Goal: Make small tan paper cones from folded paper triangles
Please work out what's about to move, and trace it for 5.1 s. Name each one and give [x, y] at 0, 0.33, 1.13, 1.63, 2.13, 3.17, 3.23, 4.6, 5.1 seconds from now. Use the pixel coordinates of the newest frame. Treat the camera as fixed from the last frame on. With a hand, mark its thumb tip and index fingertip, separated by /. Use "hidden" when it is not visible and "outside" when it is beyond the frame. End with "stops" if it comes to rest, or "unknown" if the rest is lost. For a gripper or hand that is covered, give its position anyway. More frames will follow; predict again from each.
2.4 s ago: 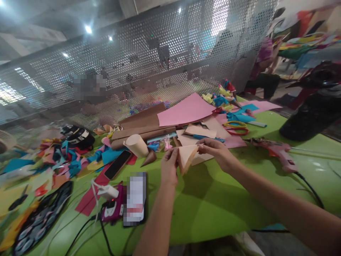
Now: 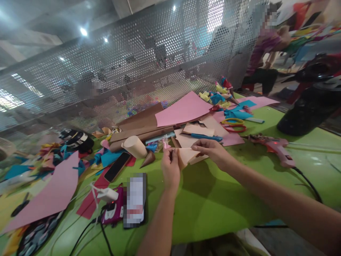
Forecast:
folded tan paper triangle: [186, 156] [187, 155] [186, 159] [188, 155] [189, 155] [183, 154] [184, 154] [196, 158] [197, 159]
left hand: [177, 147]/[178, 152] [179, 147]/[179, 152] [181, 150]/[183, 154] [191, 153]/[188, 152] [190, 155]/[189, 156] [181, 149]/[182, 149] [181, 149]/[182, 149] [196, 157]/[196, 161] [195, 157]/[197, 161]
right hand: [191, 146]/[193, 150] [193, 145]/[197, 149] [191, 153]/[192, 155] [191, 151]/[195, 154] [191, 152]/[196, 154] [186, 154]/[192, 157] [188, 150]/[192, 156] [190, 149]/[196, 151] [190, 148]/[198, 152]

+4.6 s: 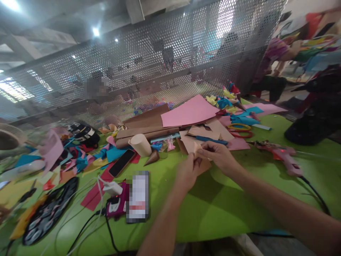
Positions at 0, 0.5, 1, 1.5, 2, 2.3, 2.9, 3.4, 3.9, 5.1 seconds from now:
folded tan paper triangle: [201, 159] [202, 160] [202, 161] [200, 160] [196, 157] [196, 155] [198, 155] [201, 159] [202, 161] [190, 151]
left hand: [201, 158]/[200, 163] [200, 158]/[201, 162] [200, 159]/[201, 163] [195, 157]/[196, 162] [193, 154]/[196, 156] [196, 155]/[198, 157] [194, 154]/[198, 156] [195, 158]/[200, 160] [197, 158]/[200, 161] [184, 153]/[186, 158]

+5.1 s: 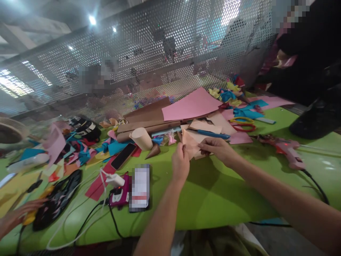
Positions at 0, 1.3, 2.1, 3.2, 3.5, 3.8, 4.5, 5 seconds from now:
folded tan paper triangle: [191, 144] [201, 135] [198, 149] [196, 148] [194, 147] [191, 145] [193, 151] [190, 151]
left hand: [185, 146]/[186, 151] [188, 143]/[191, 150] [194, 148]/[192, 155] [194, 147]/[190, 154] [191, 146]/[189, 154] [188, 145]/[187, 152] [191, 148]/[190, 146] [193, 150]/[191, 147]
right hand: [197, 145]/[202, 151] [204, 139]/[211, 141] [196, 145]/[201, 148] [199, 143]/[205, 149] [198, 145]/[205, 151] [197, 148]/[201, 148] [201, 145]/[200, 143] [199, 146]/[201, 146]

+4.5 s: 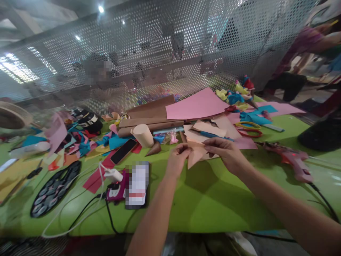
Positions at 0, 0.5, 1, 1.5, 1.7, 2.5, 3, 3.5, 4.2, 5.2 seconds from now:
folded tan paper triangle: [195, 153] [191, 152] [195, 148] [194, 147] [196, 148] [199, 151] [200, 157] [207, 156] [203, 159] [195, 153]
left hand: [193, 149]/[192, 147] [195, 152]/[193, 148] [194, 151]/[198, 147] [197, 145]/[198, 146] [197, 146]/[197, 146] [200, 153]/[205, 150] [198, 150]/[206, 149] [197, 152]/[201, 154] [193, 154]/[199, 151] [192, 150]/[191, 147]

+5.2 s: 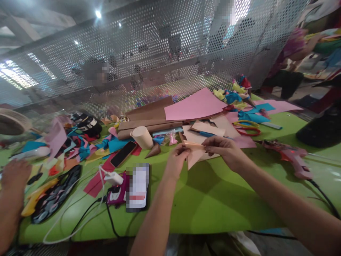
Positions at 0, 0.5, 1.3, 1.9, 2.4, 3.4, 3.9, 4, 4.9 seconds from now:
folded tan paper triangle: [194, 154] [190, 153] [192, 149] [190, 151] [188, 152] [200, 147] [202, 144] [201, 144] [202, 149]
left hand: [191, 150]/[191, 148] [193, 152]/[194, 150] [193, 144]/[193, 149] [191, 143]/[191, 149] [186, 143]/[187, 149] [199, 152]/[197, 155] [203, 152]/[199, 154] [203, 152]/[199, 153] [198, 150]/[201, 153]
right hand: [203, 148]/[204, 147] [201, 151]/[203, 149] [201, 150]/[203, 150] [198, 152]/[194, 152] [196, 155]/[199, 161] [204, 146]/[206, 145] [208, 141]/[210, 143] [209, 140]/[210, 142] [202, 146]/[203, 148]

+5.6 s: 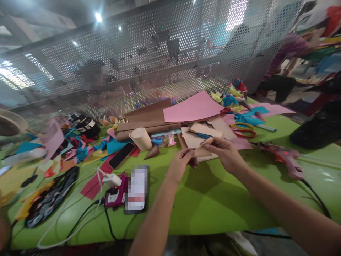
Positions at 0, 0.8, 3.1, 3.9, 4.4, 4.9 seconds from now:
folded tan paper triangle: [200, 151] [199, 156] hidden [188, 151] stops
red and yellow handled scissors: [240, 130] [240, 130] [220, 140] [204, 149] [203, 159] [203, 160]
right hand: [203, 145]/[204, 146] [198, 149]/[200, 152] [211, 150]/[215, 138] [198, 158]/[198, 147] [198, 168]/[195, 159] [197, 166]/[195, 160]

